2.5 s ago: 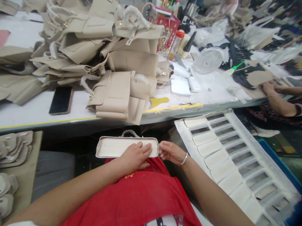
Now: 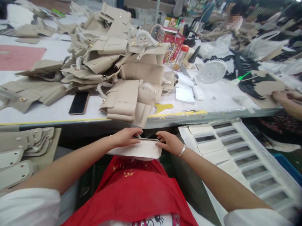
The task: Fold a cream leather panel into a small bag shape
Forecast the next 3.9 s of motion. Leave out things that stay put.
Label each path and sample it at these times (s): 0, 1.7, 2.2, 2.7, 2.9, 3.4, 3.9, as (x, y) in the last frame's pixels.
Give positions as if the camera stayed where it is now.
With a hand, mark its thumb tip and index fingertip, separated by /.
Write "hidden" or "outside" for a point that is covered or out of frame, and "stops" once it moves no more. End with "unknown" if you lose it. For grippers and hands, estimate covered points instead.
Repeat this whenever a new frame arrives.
cream leather handbag: (135, 149) (128, 151) (139, 144) (134, 149) (132, 153) (132, 151) (132, 149)
left hand: (137, 141)/(140, 133) (127, 142)/(134, 143) unknown
right hand: (156, 144)/(156, 137) (131, 144)/(136, 140) (119, 146)/(122, 140) (144, 143)/(146, 142) (150, 151)/(149, 148) (155, 164)/(153, 162) (153, 162)/(151, 162)

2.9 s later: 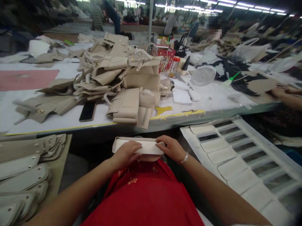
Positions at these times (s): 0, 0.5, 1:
left hand: (139, 151)/(141, 145) (143, 156)/(144, 155) (144, 154)/(146, 153)
right hand: (155, 144)/(154, 142) (160, 156)/(158, 154) (159, 155)/(157, 155)

